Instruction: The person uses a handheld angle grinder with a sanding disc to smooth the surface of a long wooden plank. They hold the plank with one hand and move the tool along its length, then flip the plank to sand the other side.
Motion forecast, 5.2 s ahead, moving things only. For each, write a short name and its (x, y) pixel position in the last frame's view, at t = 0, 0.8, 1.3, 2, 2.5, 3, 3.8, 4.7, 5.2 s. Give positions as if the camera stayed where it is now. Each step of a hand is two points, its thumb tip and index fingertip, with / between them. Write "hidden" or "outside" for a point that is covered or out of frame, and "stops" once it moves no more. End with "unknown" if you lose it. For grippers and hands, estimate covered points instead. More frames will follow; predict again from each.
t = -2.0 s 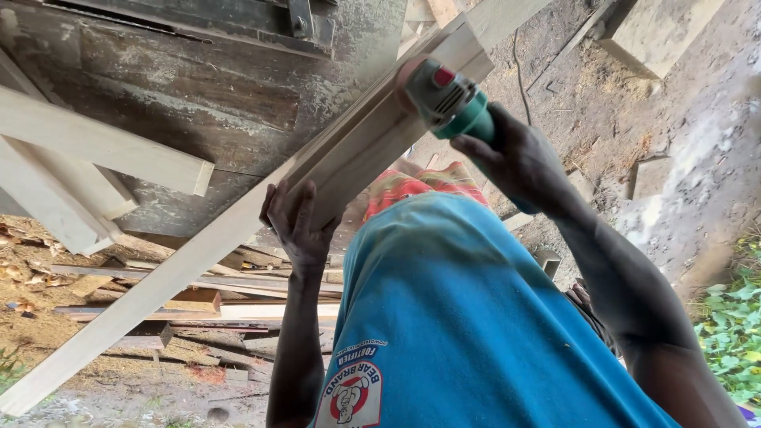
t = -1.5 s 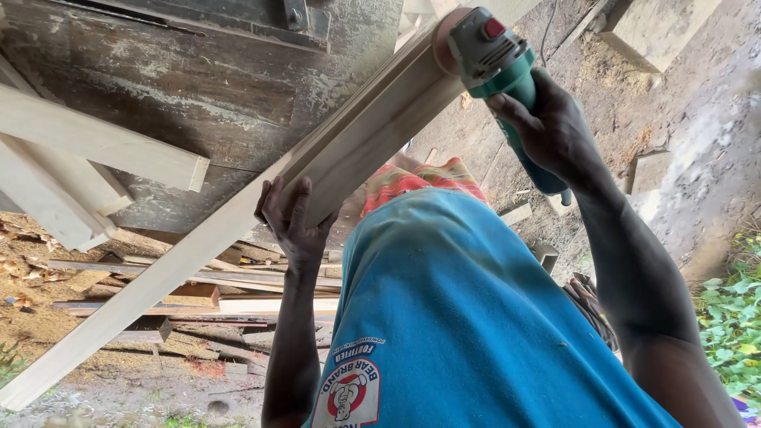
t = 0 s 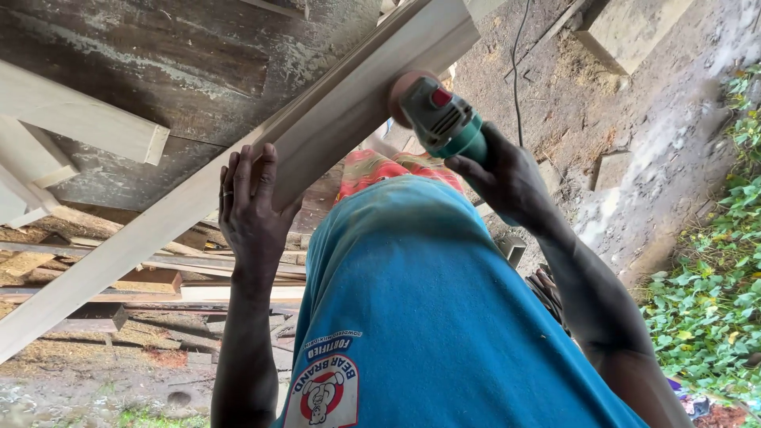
green angle grinder with sanding disc: (454, 133) (521, 98) (481, 130) (383, 175) (413, 128) (461, 86) (495, 80) (384, 168) (415, 124)
left hand: (305, 187)/(272, 147) (311, 191)/(270, 149) (308, 184)/(268, 147) (309, 179)/(255, 148) (321, 185)/(261, 147) (323, 190)/(262, 145) (322, 186)/(260, 149) (295, 191)/(246, 164) (293, 192)/(243, 162)
right hand: (445, 162)/(462, 140) (514, 109)/(518, 103) (470, 142)/(480, 128) (371, 202)/(391, 155) (401, 158)/(422, 124) (436, 108)/(455, 94) (482, 92)/(487, 81) (377, 198)/(395, 161) (398, 151)/(418, 125)

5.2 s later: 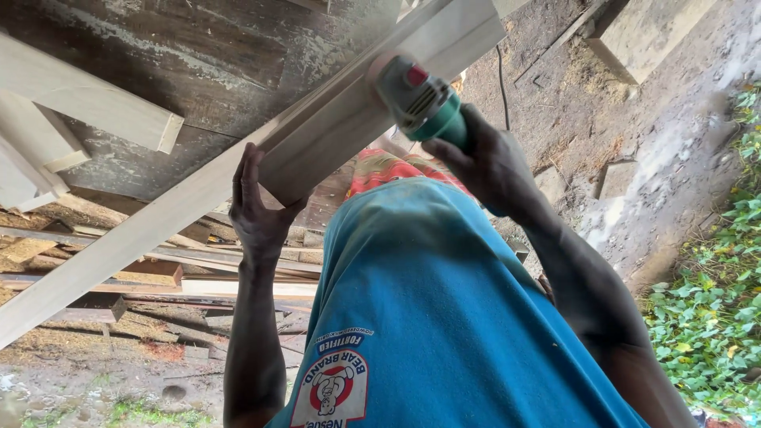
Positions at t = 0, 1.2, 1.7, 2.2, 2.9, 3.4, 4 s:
green angle grinder with sanding disc: (438, 119) (522, 95) (483, 138) (407, 158) (501, 80) (604, 74) (574, 148)
left hand: (308, 185)/(260, 151) (313, 188)/(255, 152) (312, 183)/(258, 150) (311, 183)/(260, 150) (311, 182)/(260, 147) (345, 187)/(284, 144) (378, 138)/(333, 83)
right hand: (420, 146)/(440, 121) (513, 108)/(514, 97) (462, 153)/(478, 142) (397, 184)/(415, 141) (474, 102)/(488, 85) (596, 73)/(594, 73) (567, 136)/(573, 124)

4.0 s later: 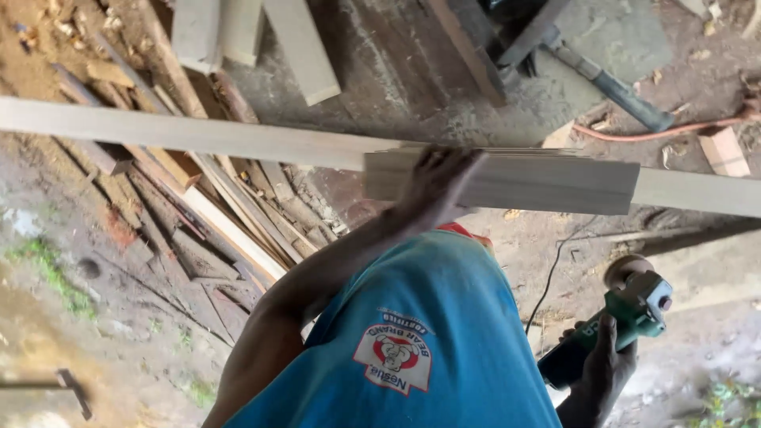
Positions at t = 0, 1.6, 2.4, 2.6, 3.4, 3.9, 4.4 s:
green angle grinder with sanding disc: (606, 327) (642, 300) (615, 315) (594, 281) (489, 249) (545, 257) (587, 261)
short pale wooden plank: (502, 182) (364, 101) stops
short pale wooden plank: (291, 26) outside (507, 188) (503, 184) stops
left hand: (473, 211)/(484, 156) (246, 10)/(274, 7) (482, 225)/(486, 157) (488, 212)/(484, 156) (417, 191)/(439, 144) (431, 191)/(443, 144) (438, 194)/(443, 145)
right hand: (610, 315)/(615, 309) (577, 301)/(599, 299) (582, 310)/(601, 314) (578, 284)/(586, 284) (471, 265)/(501, 250) (521, 265)/(546, 257) (564, 260)/(581, 259)

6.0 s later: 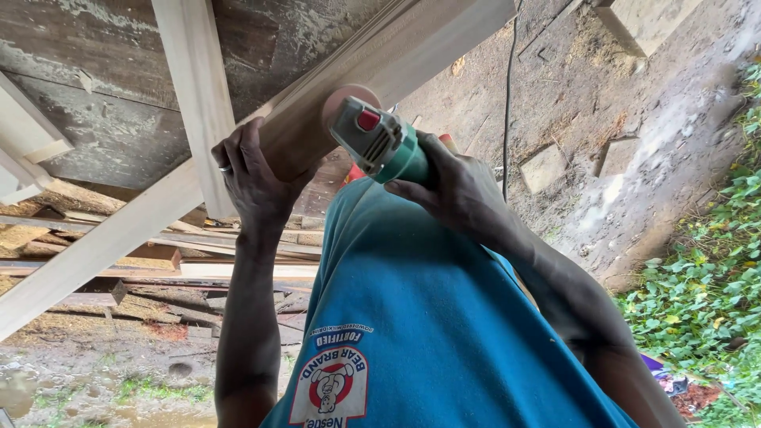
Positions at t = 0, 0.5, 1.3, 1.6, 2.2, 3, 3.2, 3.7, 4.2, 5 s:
green angle grinder with sanding disc: (395, 155) (436, 119) (513, 74) (539, 64) (482, 119) (421, 108) (450, 77) (501, 59) (526, 46) (510, 97)
right hand: (385, 187)/(408, 137) (424, 151)/(447, 111) (500, 100)/(507, 77) (525, 82)/(531, 72) (466, 140)/(485, 112) (406, 147)/(432, 110) (435, 121)/(465, 97) (477, 77)/(499, 69) (512, 65)/(521, 60) (492, 111)/(509, 102)

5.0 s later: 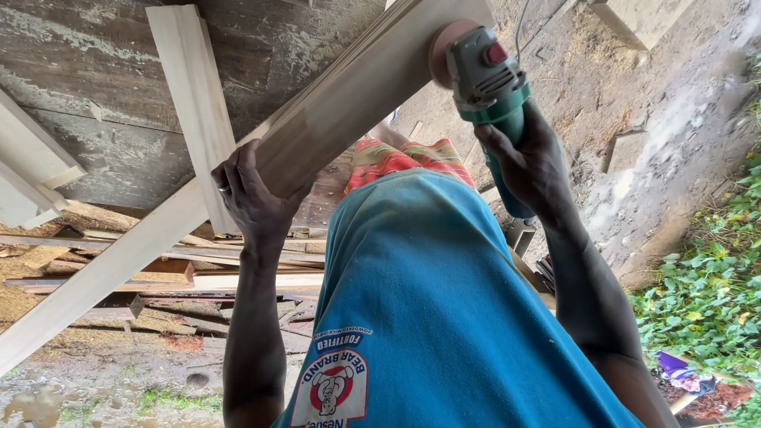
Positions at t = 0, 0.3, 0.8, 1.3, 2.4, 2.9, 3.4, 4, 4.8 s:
green angle grinder with sanding disc: (493, 107) (460, 130) (380, 161) (420, 107) (495, 84) (396, 165) (465, 103) (525, 82) (388, 151)
right hand: (476, 122)/(494, 112) (443, 153)/(461, 127) (373, 195)/(394, 144) (411, 142)/(431, 104) (469, 105)/(489, 89) (387, 196)/(405, 146) (451, 139)/(470, 103) (508, 101)/(515, 85) (385, 184)/(406, 135)

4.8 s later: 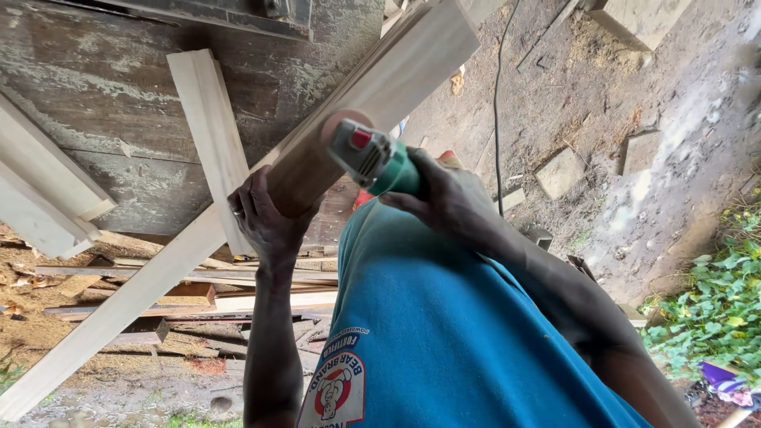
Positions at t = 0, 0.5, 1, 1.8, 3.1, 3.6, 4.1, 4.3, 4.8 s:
green angle grinder with sanding disc: (386, 169) (417, 114) (502, 66) (564, 176) (528, 134) (386, 170) (411, 126) (427, 105) (471, 67)
short pale wooden plank: (366, 113) (362, 112) (367, 107) (355, 112) (351, 113) (356, 119) (346, 118) stops
left hand: (330, 191)/(270, 165) (329, 198)/(271, 166) (327, 195)/(267, 168) (410, 106)/(380, 51) (340, 210)/(310, 195) (316, 194)/(259, 160) (334, 187)/(269, 162) stops
right hand: (385, 199)/(403, 152) (411, 151)/(430, 115) (486, 86)/(491, 75) (573, 159)/(560, 161) (509, 149)/(514, 138) (382, 204)/(396, 159) (402, 156)/(420, 128) (409, 132)/(431, 108) (460, 80)/(476, 74)

